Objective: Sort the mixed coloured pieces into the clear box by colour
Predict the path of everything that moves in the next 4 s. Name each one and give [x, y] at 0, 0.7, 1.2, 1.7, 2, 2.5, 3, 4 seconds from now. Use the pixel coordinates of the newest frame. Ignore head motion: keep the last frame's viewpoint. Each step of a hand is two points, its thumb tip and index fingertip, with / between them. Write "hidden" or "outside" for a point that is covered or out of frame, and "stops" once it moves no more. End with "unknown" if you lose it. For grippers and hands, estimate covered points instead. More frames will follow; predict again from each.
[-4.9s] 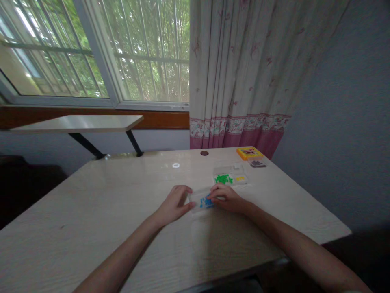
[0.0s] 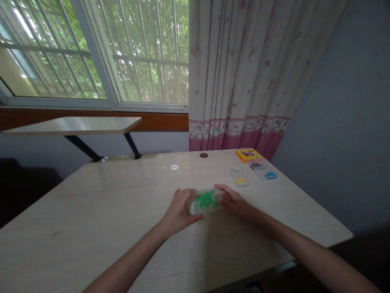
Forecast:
clear box of green pieces: [206, 201] [280, 191] [276, 185] stops
small clear box of yellow pieces: [239, 177] [239, 177] [239, 177] [215, 187] [201, 196] [202, 200] [203, 200] [289, 203]
left hand: [201, 218]/[198, 198] [241, 192]/[228, 166] [243, 189]/[229, 166] [215, 201]/[208, 179] [201, 210]/[195, 190] [201, 204]/[196, 197] [201, 210]/[198, 194] [196, 206]/[195, 203]
right hand: [219, 203]/[214, 188] [286, 188]/[281, 186] [283, 182]/[282, 184] unknown

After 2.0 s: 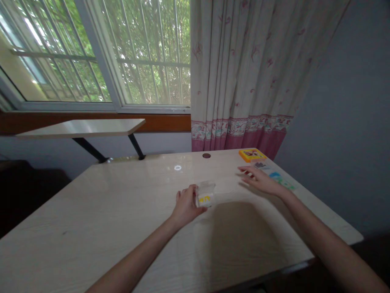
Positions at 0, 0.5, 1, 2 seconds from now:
small clear box of yellow pieces: [205, 195] [206, 200] [207, 200] [295, 202]
left hand: [205, 209]/[199, 190] [205, 204]/[200, 197] [206, 209]/[202, 194] [200, 206]/[199, 203]
right hand: [245, 178]/[241, 168] [216, 198]/[210, 198] [215, 200]/[211, 190] [299, 200]/[298, 203]

